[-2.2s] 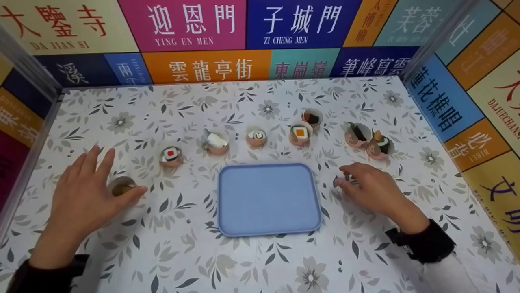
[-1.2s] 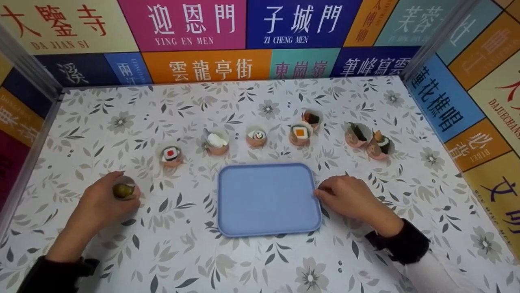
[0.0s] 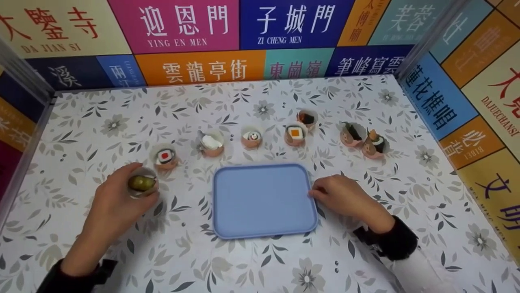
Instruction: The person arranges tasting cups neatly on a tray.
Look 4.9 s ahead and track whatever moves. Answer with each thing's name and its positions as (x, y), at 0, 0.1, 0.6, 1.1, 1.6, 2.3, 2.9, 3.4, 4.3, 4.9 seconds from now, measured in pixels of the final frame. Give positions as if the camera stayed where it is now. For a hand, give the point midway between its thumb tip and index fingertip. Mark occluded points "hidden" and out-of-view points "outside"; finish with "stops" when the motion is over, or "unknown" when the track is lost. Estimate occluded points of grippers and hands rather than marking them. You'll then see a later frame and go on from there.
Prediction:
paper cup with olive-green food: (142, 184) (147, 182) (177, 175) (214, 172) (245, 170) (277, 172) (294, 172) stops
left hand: (155, 174) (160, 174) (187, 170) (225, 165) (253, 167) (282, 169) (297, 170) (298, 174) (287, 162) (250, 173)

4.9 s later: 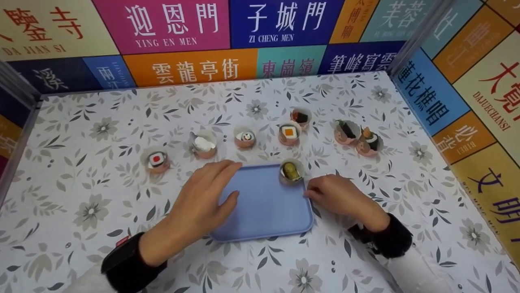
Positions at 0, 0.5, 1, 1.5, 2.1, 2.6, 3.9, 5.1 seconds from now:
paper cup with red-centered sushi roll: (157, 161) (157, 161) (157, 161) (157, 161) (159, 160) (161, 160) (187, 157) (258, 167)
left hand: (244, 175) (201, 182) (167, 155) (167, 150) (167, 156) (170, 158) (199, 154) (267, 165)

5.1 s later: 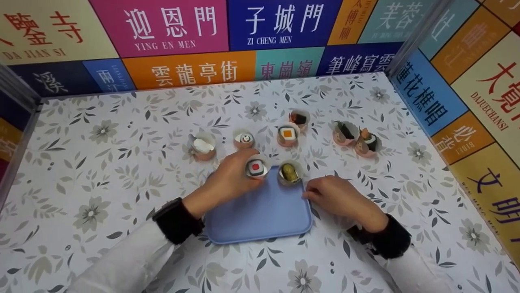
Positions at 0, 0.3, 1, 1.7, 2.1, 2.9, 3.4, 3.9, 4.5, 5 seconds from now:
paper cup with red-centered sushi roll: (257, 168) (263, 170) (267, 174) stops
left hand: (266, 167) (273, 169) (272, 173) (258, 163) (226, 161) (201, 143) (210, 139) stops

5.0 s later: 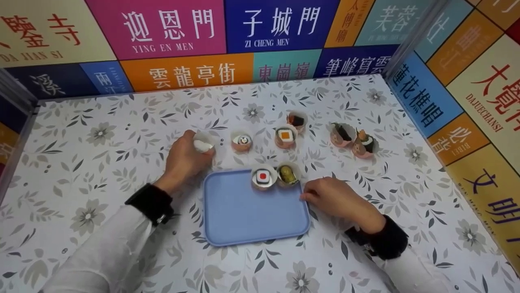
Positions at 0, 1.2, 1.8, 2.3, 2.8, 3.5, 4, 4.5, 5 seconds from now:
paper cup with white food: (204, 144) (234, 172) (240, 178) stops
left hand: (210, 139) (241, 170) (245, 177) (244, 176) (233, 171) (215, 138) (226, 133) (242, 135) (249, 134)

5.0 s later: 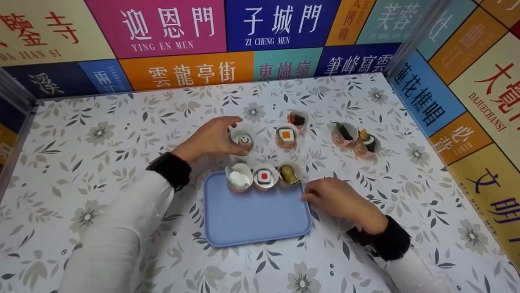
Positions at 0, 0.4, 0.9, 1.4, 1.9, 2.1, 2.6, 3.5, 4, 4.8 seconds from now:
paper cup with smiley-face rice ball: (241, 140) (242, 139) (244, 140) (242, 139) (226, 136) (217, 138) (205, 151) (211, 176) (214, 179) (215, 182)
left hand: (249, 133) (251, 136) (253, 137) (249, 137) (235, 135) (229, 137) (216, 149) (221, 174) (224, 178) (222, 174)

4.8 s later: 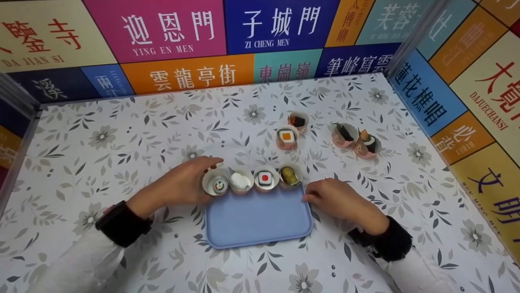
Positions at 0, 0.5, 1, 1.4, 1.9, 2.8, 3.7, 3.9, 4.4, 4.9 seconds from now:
left hand: (223, 176) (201, 180) (200, 202) (203, 207) (205, 209) stops
right hand: (311, 197) (311, 197) (311, 197) (311, 197) (311, 197) (353, 150) (376, 135) (373, 137) (368, 139) (368, 141)

